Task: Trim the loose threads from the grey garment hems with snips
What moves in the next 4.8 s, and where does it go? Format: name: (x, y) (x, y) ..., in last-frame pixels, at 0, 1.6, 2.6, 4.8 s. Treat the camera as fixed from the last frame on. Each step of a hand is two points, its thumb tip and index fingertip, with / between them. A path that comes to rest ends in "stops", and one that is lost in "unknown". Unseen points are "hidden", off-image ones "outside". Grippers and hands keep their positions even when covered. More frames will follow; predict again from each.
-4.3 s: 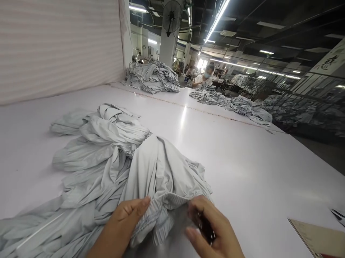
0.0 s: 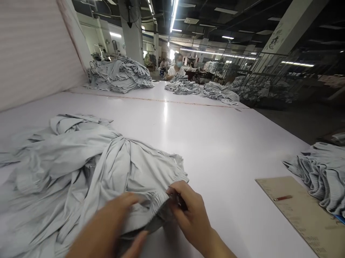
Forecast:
black thread snips: (181, 202) (173, 235) (168, 221) (195, 180)
bundle of grey garments: (132, 176) (136, 181) (138, 182) (144, 177)
left hand: (144, 219)/(144, 198) (144, 234)/(144, 221) (148, 227)/(142, 208) (146, 176)/(146, 173)
right hand: (175, 200)/(169, 200) (163, 236)/(163, 238) (156, 225)/(165, 220) (186, 177)/(186, 177)

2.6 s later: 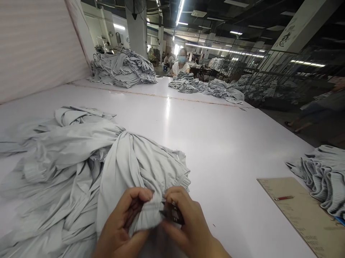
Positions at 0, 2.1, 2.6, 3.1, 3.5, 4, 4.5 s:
black thread snips: (172, 213) (199, 176) (169, 192) (182, 186) (191, 201) (176, 218) (182, 208)
bundle of grey garments: (140, 176) (151, 171) (144, 169) (135, 167) (140, 167) (137, 171) (140, 171)
left hand: (154, 218)/(148, 199) (151, 169)/(151, 167) unknown
right hand: (161, 216)/(170, 212) (190, 172)/(189, 173) (152, 204)/(154, 181) (177, 180)/(173, 181) (184, 196)/(180, 196) (165, 217)/(164, 215) (166, 209)/(170, 214)

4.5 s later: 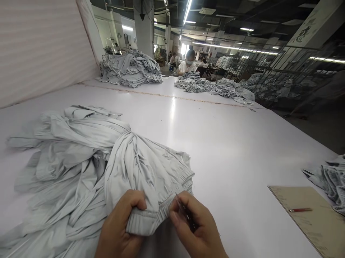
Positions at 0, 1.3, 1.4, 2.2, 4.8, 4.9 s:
black thread snips: (186, 215) (167, 222) (176, 207) (166, 234) hidden hidden
left hand: (141, 213)/(143, 213) (129, 222)/(137, 214) (133, 229)/(141, 220) (145, 200)/(133, 229) (61, 114)/(59, 121) (57, 112)/(57, 124)
right hand: (169, 215)/(173, 220) (164, 224)/(157, 217) (167, 211)/(163, 208) (153, 240)/(158, 235) unknown

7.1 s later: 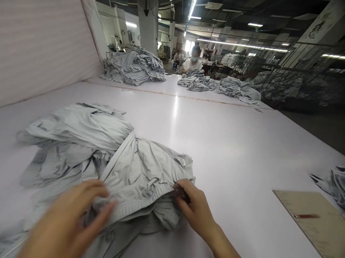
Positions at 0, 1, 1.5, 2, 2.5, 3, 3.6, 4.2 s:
black thread snips: (183, 193) (171, 225) (167, 229) (171, 228) (166, 232) (174, 222) (164, 230) (168, 234)
left hand: (119, 206)/(113, 197) (148, 218)/(150, 219) (149, 221)/(148, 218) (152, 222)/(149, 220) (146, 230)/(154, 221) (146, 223)/(151, 217) (146, 196)/(133, 219) (151, 208)/(140, 233)
right hand: (179, 193)/(175, 194) (163, 227)/(166, 229) (160, 237)/(163, 239) (165, 229)/(166, 240) (159, 240)/(162, 240) (163, 225)/(169, 218) (153, 239)/(159, 236) (155, 236)/(164, 246)

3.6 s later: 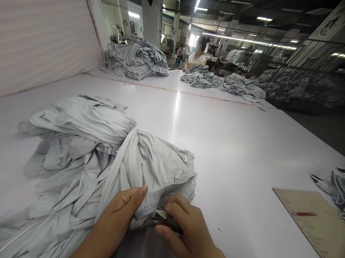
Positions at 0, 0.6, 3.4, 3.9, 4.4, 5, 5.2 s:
black thread snips: (168, 221) (172, 225) (193, 199) (199, 192) (185, 212) (181, 212) (179, 211)
bundle of grey garments: (147, 168) (146, 169) (152, 174) stops
left hand: (150, 189)/(137, 210) (155, 200)/(144, 223) unknown
right hand: (157, 229)/(163, 227) (159, 227)/(168, 236) (186, 198)/(191, 204) (189, 200)/(186, 201) (179, 217)/(185, 225) (176, 214)/(183, 225) (174, 212)/(183, 224)

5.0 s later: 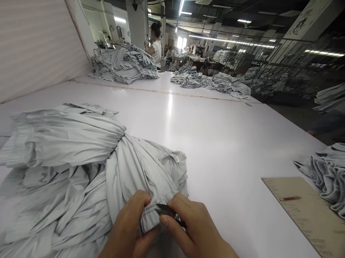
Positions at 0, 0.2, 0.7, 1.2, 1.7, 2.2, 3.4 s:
black thread snips: (170, 214) (168, 213) (183, 206) (173, 208) (170, 241) (163, 232) (157, 236)
bundle of grey garments: (140, 176) (140, 176) (137, 179) (134, 181) (132, 183) stops
right hand: (165, 216)/(173, 226) (162, 214)/(172, 225) (164, 220)/(164, 200) (172, 217)/(162, 209) (163, 248)/(167, 241) (144, 246)/(159, 237) (149, 239)/(161, 252)

